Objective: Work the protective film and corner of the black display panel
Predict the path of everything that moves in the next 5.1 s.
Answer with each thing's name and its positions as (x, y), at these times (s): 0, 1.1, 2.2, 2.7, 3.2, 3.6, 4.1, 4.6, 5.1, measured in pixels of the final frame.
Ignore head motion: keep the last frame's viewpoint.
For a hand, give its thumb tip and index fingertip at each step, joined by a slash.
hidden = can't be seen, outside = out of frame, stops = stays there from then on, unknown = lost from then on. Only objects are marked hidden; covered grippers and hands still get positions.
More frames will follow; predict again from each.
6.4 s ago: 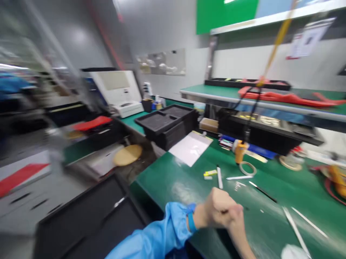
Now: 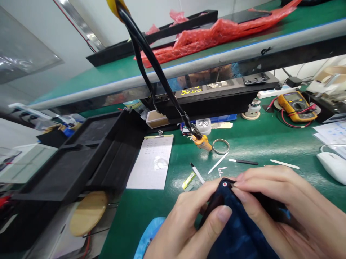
black display panel with protective film: (238, 227) (231, 201) (232, 222) (232, 220) (231, 221) (225, 232) (224, 233) (232, 227) (226, 226)
left hand: (225, 214)/(226, 178) (222, 214)/(234, 183) unknown
right hand: (244, 190)/(237, 192) (250, 206)/(236, 210) (243, 212)/(221, 199) (249, 220)/(225, 203) (252, 217)/(225, 199) (246, 211)/(215, 194) (234, 221)/(215, 196) (258, 192)/(243, 174) (248, 195)/(235, 181)

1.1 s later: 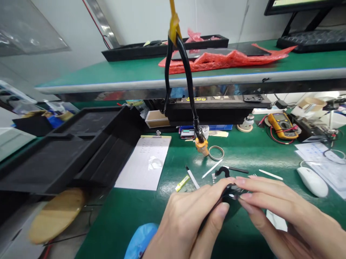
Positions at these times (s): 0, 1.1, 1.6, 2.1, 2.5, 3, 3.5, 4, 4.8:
black display panel with protective film: (231, 196) (229, 217) (229, 216) (229, 214) (225, 222) (223, 224) (231, 219) (225, 217) (221, 220)
right hand: (248, 200)/(236, 202) (238, 209)/(221, 196) (242, 216)/(224, 200) (246, 213)/(224, 196) (242, 206)/(217, 190) (231, 216)/(217, 193) (253, 190)/(241, 175) (244, 193)/(234, 180) (238, 200)/(220, 187)

